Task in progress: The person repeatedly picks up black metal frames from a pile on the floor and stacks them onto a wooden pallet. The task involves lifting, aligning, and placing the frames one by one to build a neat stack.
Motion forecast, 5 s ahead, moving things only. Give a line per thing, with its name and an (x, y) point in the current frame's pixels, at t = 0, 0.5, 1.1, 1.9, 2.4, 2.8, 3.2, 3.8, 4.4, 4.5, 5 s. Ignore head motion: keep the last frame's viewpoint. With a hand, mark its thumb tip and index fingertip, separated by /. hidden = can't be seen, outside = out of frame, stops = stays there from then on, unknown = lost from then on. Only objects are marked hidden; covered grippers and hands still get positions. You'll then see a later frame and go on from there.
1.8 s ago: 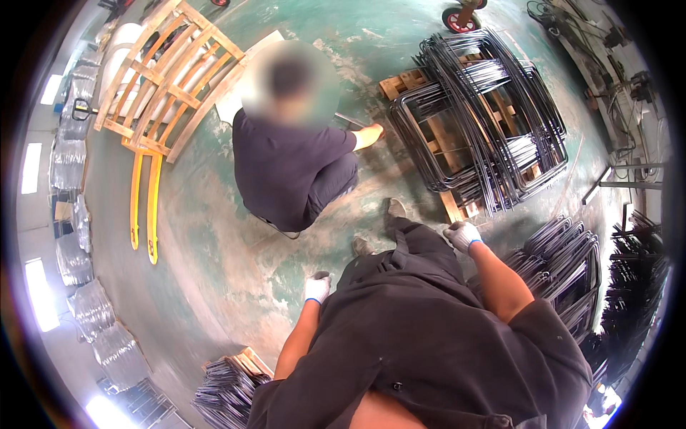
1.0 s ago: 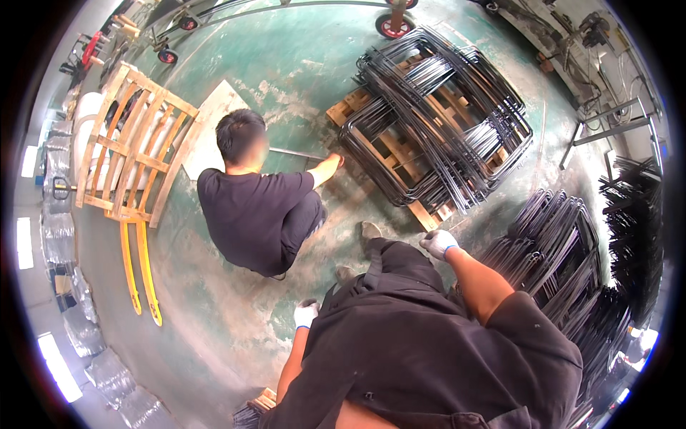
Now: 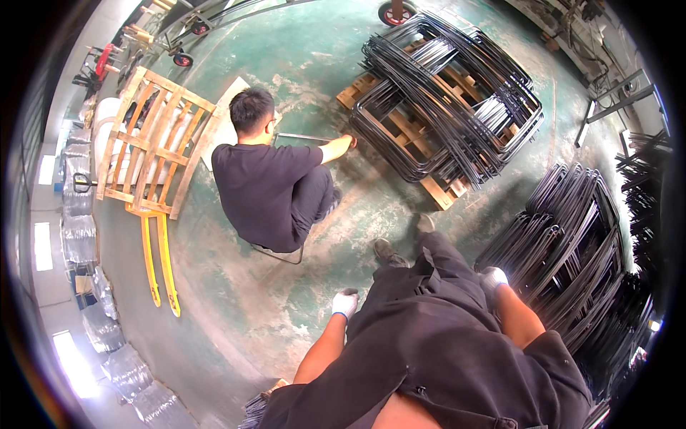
left hand: (355, 294)/(357, 291) (369, 287)/(369, 283) (366, 286)/(365, 282) (366, 283)/(365, 279) (365, 280)/(366, 277) (357, 272)/(358, 269) (398, 262)/(395, 263) (406, 245)/(399, 247) (406, 239)/(399, 240) stops
right hand: (477, 274)/(481, 276) (480, 240)/(482, 240) (482, 233)/(484, 236) (482, 237)/(485, 241) (482, 244)/(485, 245) (490, 250)/(493, 252) (491, 223)/(494, 221) (478, 213)/(479, 207) (498, 156)/(499, 150) (499, 156)/(498, 150) (501, 150)/(501, 147)

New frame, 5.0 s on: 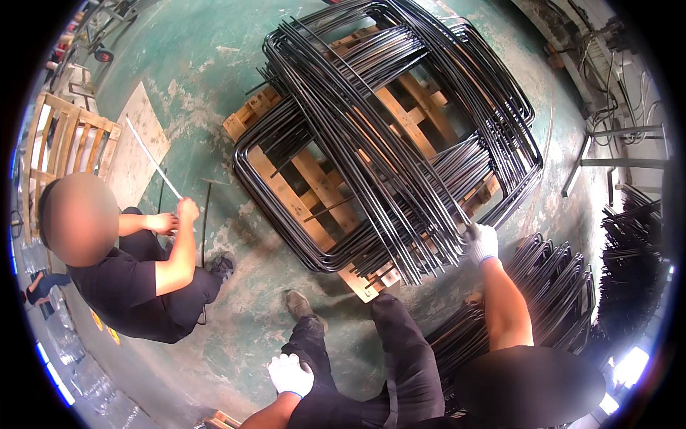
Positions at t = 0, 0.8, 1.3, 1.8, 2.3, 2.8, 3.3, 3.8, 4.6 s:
black U-shaped metal frame: hidden (503, 220) (522, 208) (514, 207) (521, 217) (561, 234) hidden (224, 405) (164, 370)
left hand: (303, 365)/(294, 363) (306, 361)/(297, 359) (306, 360)/(296, 358) (306, 357)/(295, 354) (308, 351)/(296, 348) (332, 323)/(336, 324) (313, 377)/(305, 338) (157, 395)/(148, 387) (151, 367)/(146, 362)
right hand: (468, 234)/(469, 230) (508, 219)/(496, 220) (510, 199)/(496, 202) (492, 215)/(492, 222) (500, 221)/(499, 222) (534, 234)/(525, 217) (591, 310)/(569, 306) (316, 319)/(314, 338) (178, 367)/(186, 372)

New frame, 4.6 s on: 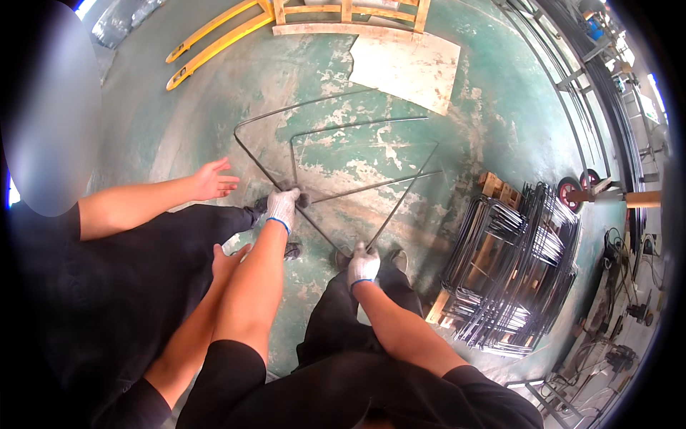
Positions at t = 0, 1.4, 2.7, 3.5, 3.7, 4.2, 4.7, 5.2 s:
black U-shaped metal frame: (298, 209) (509, 387) stops
black U-shaped metal frame: (343, 166) (343, 166) (328, 215) (470, 275) (499, 302) (510, 374) outside outside
left hand: (297, 193)/(291, 181) (321, 295)/(313, 284) (348, 256)/(347, 254) (560, 408)/(558, 409) (566, 425)/(562, 428) outside unknown
right hand: (359, 241)/(355, 248) (373, 218)/(372, 217) (397, 242)/(399, 234) (460, 423)/(466, 424) outside outside outside outside

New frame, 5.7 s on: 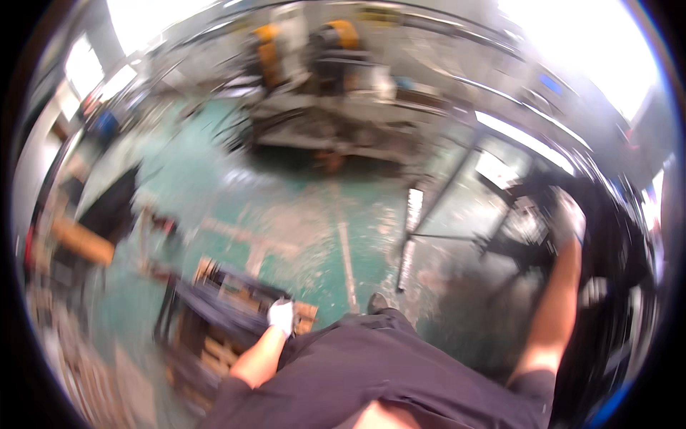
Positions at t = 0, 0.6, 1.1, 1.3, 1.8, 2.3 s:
left hand: (290, 304)/(287, 308) (330, 315)/(330, 316) (316, 378)/(315, 377) (335, 379)/(335, 380) (332, 335)/(333, 337) (349, 353)/(349, 353)
right hand: (558, 194)/(555, 191) (495, 166)/(499, 167) (336, 207)/(332, 204) (326, 223)/(323, 221) (334, 208)/(334, 208) (305, 231)/(306, 231)

